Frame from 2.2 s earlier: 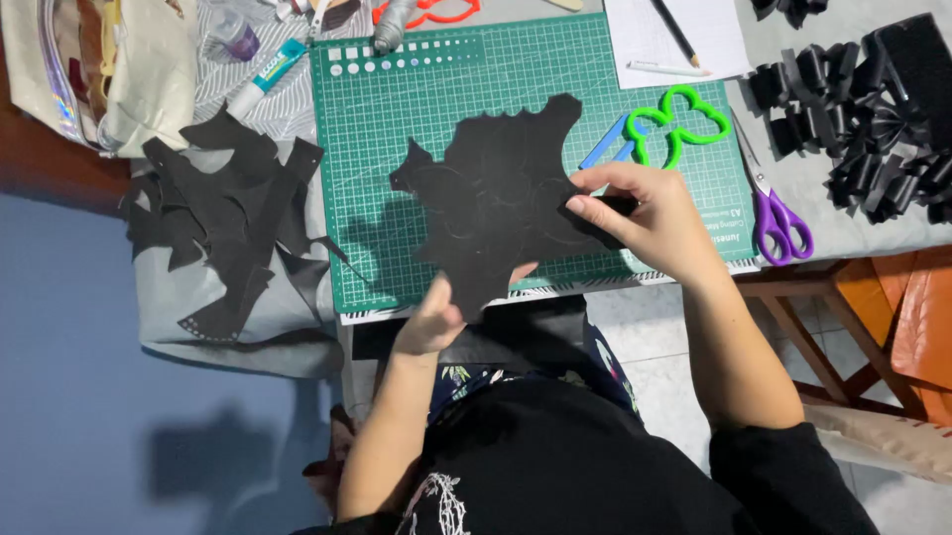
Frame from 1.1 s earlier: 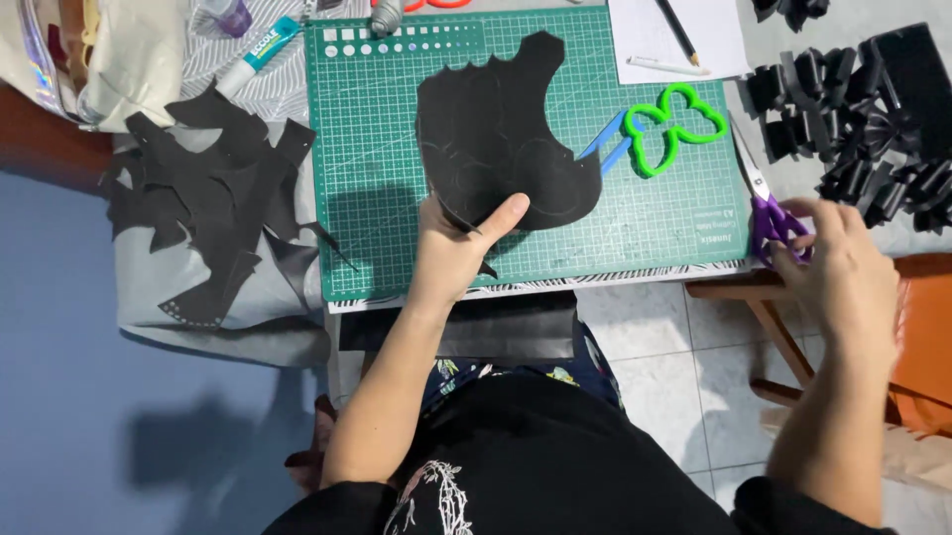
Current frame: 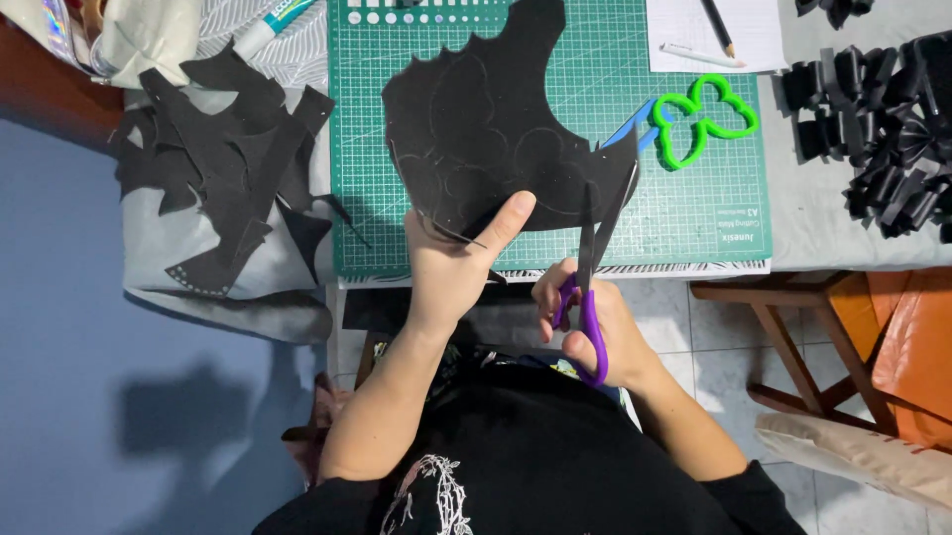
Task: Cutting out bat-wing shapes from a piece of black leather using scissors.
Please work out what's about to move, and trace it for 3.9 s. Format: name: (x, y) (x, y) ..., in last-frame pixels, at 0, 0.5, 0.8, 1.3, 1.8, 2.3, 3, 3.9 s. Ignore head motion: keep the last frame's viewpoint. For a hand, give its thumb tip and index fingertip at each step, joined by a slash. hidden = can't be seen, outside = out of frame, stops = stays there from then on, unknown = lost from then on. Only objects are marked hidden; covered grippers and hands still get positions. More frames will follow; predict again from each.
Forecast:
black leather piece with traced outlines: (483, 131) (487, 138) (486, 140) (498, 147) (497, 145) (510, 150) (509, 147) (557, 151)
purple-handled scissors: (586, 282) (588, 279) (589, 283) (594, 281) (595, 288) (586, 291) (578, 297) (594, 308)
left hand: (530, 206)/(500, 167) (534, 210)/(504, 169) (530, 213)/(513, 201) (534, 222)/(509, 185) (533, 224)/(505, 191) (527, 235)/(499, 214) (509, 234)/(471, 228) (515, 250)/(501, 194)
right hand: (566, 352)/(548, 311) (568, 351)/(558, 318) (565, 353)/(564, 326) (575, 361)/(563, 314) (572, 368)/(573, 333) (584, 379)/(575, 328) (581, 373)/(596, 337) (621, 400)/(615, 344)

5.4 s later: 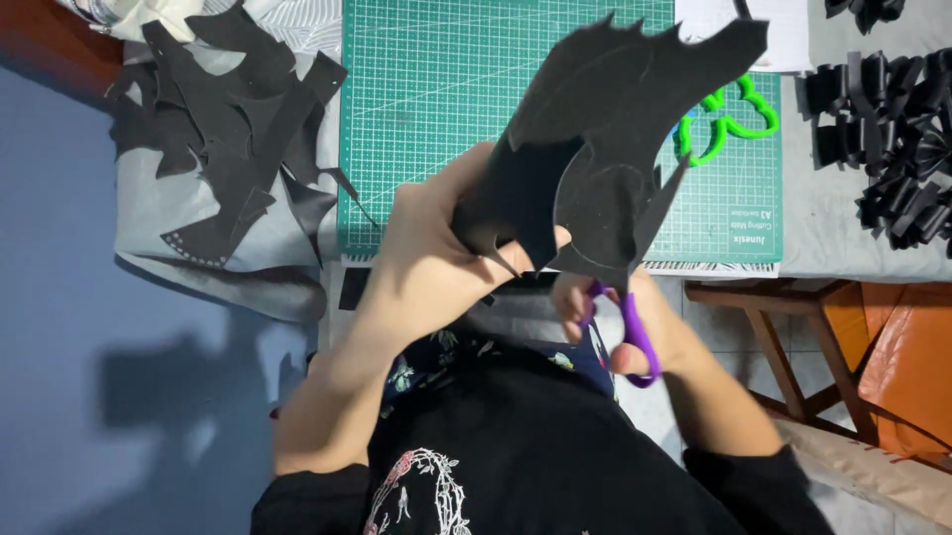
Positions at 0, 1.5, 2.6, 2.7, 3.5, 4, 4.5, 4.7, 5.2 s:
black leather piece with traced outlines: (598, 146) (601, 166) (590, 178) (590, 178) (556, 166) (534, 171) (527, 176) stops
purple-handled scissors: (625, 288) (632, 298) (657, 298) (659, 296) (618, 301) (586, 301) (588, 289) (589, 291) (599, 292)
left hand: (547, 244)/(537, 178) (544, 256)/(546, 146) (532, 254)/(550, 144) (525, 255)/(549, 144) (550, 229)/(527, 235) (555, 227)/(541, 206) (562, 248)/(537, 201) (562, 248)/(540, 208) (556, 244)/(533, 190)
right hand: (617, 373)/(578, 317) (618, 384)/(608, 330) (636, 382)/(676, 336) (640, 382)/(680, 334) (618, 363)/(575, 315) (572, 349)/(534, 307) (573, 341)/(538, 297) (572, 340)/(539, 297) (580, 351)/(557, 308)

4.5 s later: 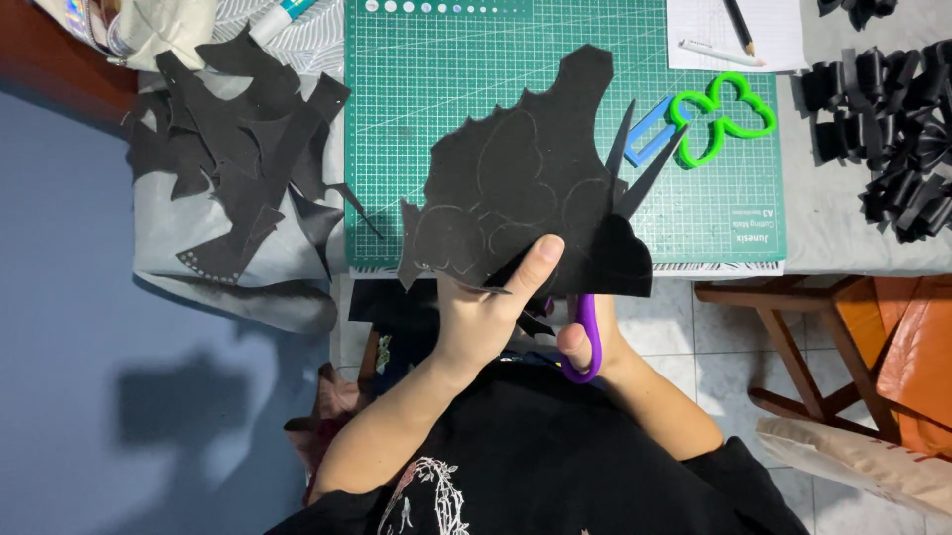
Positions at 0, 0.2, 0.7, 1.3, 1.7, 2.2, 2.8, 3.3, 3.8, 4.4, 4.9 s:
black leather piece with traced outlines: (524, 186) (520, 185) (518, 184) (524, 180) (529, 177) (538, 181) (539, 176) (528, 157) (493, 150) (507, 142) (537, 136)
purple-handled scissors: (589, 294) (591, 296) (600, 296) (617, 301) (627, 294) (625, 288) (635, 296) (628, 273) (561, 275) (574, 271) (596, 279)
left hand: (560, 255)/(535, 209) (560, 255)/(538, 216) (554, 251)/(529, 200) (539, 249)/(532, 216) (538, 249)/(530, 226) (534, 251)/(500, 255) (522, 256)/(482, 268) (376, 139)/(463, 138) (536, 243)/(510, 202) (530, 237)/(516, 222) (543, 237)/(513, 194)
right hand: (576, 346)/(541, 303) (575, 345)/(542, 304) (582, 355)/(559, 314) (578, 360)/(584, 339) (595, 369)/(610, 348) (620, 369)/(611, 334) (622, 380)/(631, 348) (582, 336)/(590, 333) (508, 329)/(536, 320) (539, 336)/(544, 313) (562, 354)/(574, 327)

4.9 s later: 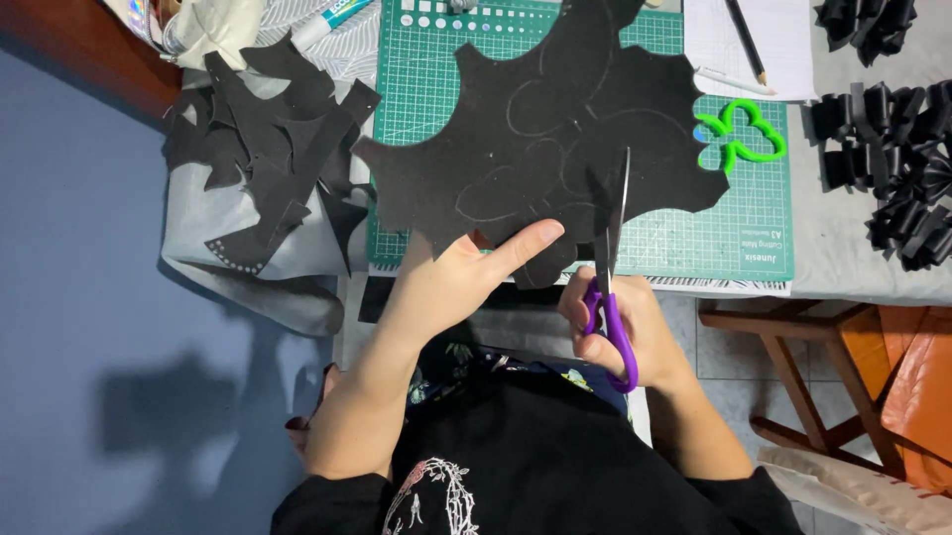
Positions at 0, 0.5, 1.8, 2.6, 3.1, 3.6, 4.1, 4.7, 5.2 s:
black leather piece with traced outlines: (558, 146) (571, 146) (579, 142) (599, 150) (610, 157) (617, 152) (620, 158) (637, 164) (641, 170)
purple-handled scissors: (607, 285) (620, 297) (625, 293) (648, 304) (643, 292) (639, 291) (640, 294) (650, 301) (656, 298)
left hand: (559, 241)/(532, 200) (552, 235)/(531, 236) (570, 246)/(546, 193) (573, 261)/(535, 222) (574, 220)/(565, 125) (570, 232)/(568, 132) (569, 234)/(568, 146) (573, 254)/(582, 158) (573, 258)/(589, 167)
right hand: (572, 355)/(582, 332) (591, 378)/(610, 351) (603, 366)/(608, 342) (628, 392)/(661, 356) (637, 366)/(645, 348) (641, 354)/(637, 346) (630, 368)/(642, 340) (645, 388)/(663, 346) (653, 389)/(680, 344)

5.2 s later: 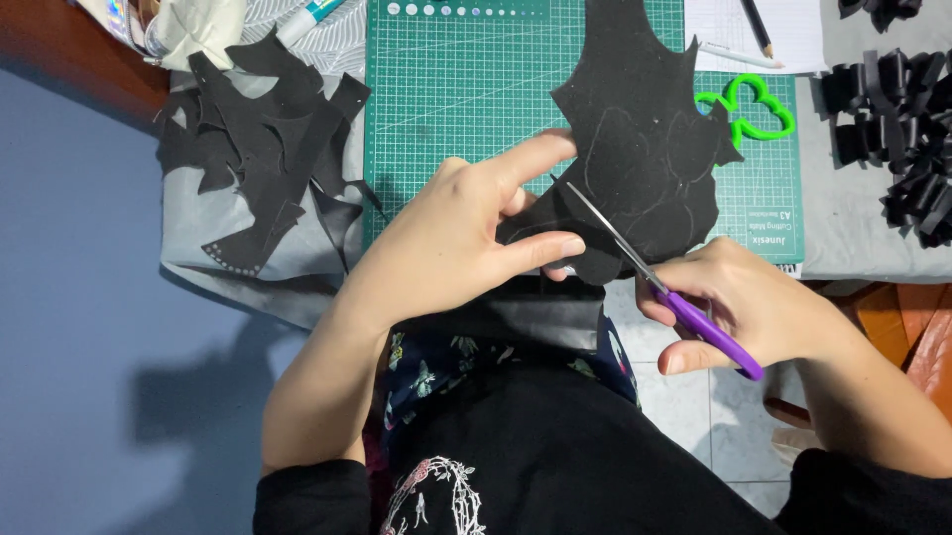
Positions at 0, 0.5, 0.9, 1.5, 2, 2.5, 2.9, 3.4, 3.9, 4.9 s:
black leather piece with traced outlines: (637, 155) (632, 161) (629, 167) (602, 209) (585, 167) (579, 164) (579, 166) (582, 168) (586, 168) (604, 171)
purple-handled scissors: (659, 287) (663, 285) (666, 286) (651, 286) (604, 293) (601, 295) (602, 297) (612, 297) (610, 298) (617, 290)
left hand: (569, 250)/(583, 154) (567, 252)/(589, 163) (568, 259)/(591, 160) (564, 200)/(551, 188) (551, 223)/(545, 232) (546, 235)/(539, 248) (543, 248)/(544, 254) (543, 259)/(551, 252) (546, 258)/(550, 258) (570, 222)/(583, 255)
right hand: (657, 381)/(685, 333) (667, 383)/(706, 330) (669, 377)/(715, 331) (656, 364)/(674, 335) (603, 371)/(585, 347) (569, 366)/(572, 346) (569, 369)/(579, 351) (582, 367)/(586, 345) (574, 362)/(586, 344) (567, 371)/(556, 332)

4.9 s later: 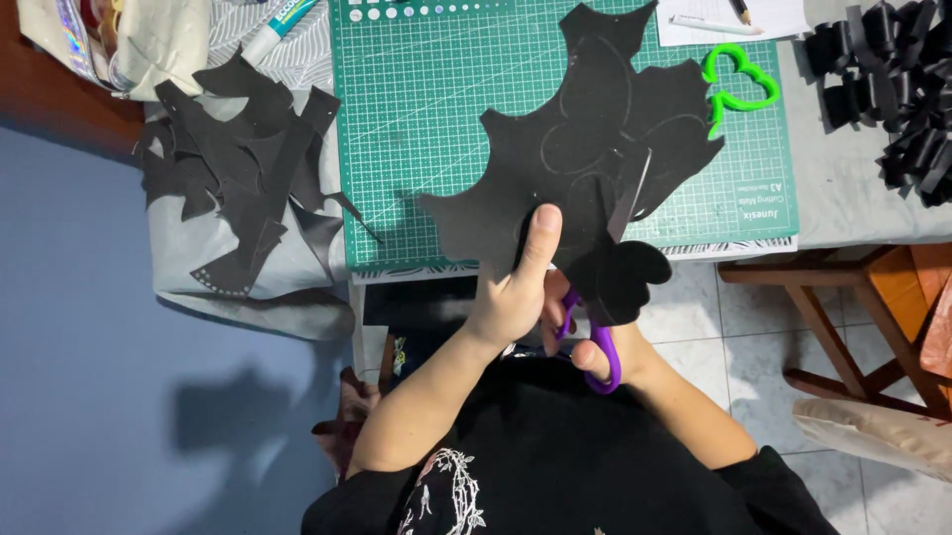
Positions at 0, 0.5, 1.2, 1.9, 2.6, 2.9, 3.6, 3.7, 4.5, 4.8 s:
black leather piece with traced outlines: (577, 163) (568, 171) (567, 170) (566, 175) (575, 182) (579, 184) (594, 186) (595, 187) (597, 168) (613, 172)
purple-handled scissors: (604, 282) (600, 286) (605, 285) (610, 283) (616, 278) (619, 279) (624, 281) (625, 282) (624, 275) (625, 274)
left hand: (546, 219)/(565, 251) (551, 229)/(557, 319) (551, 251)/(574, 250) (550, 248)/(568, 227) (576, 244)/(591, 218) (576, 241)/(590, 250) (590, 237)/(588, 214) (588, 240)/(588, 219) (595, 224)/(596, 250) (590, 221)/(582, 266)
right hand: (558, 370)/(547, 329) (579, 367)/(547, 332) (565, 367)/(566, 343) (580, 369)/(578, 345) (591, 370)/(575, 345) (597, 371)/(592, 364) (599, 370)/(587, 344) (601, 371)/(593, 346) (578, 348)/(593, 332) (595, 359)/(581, 312)

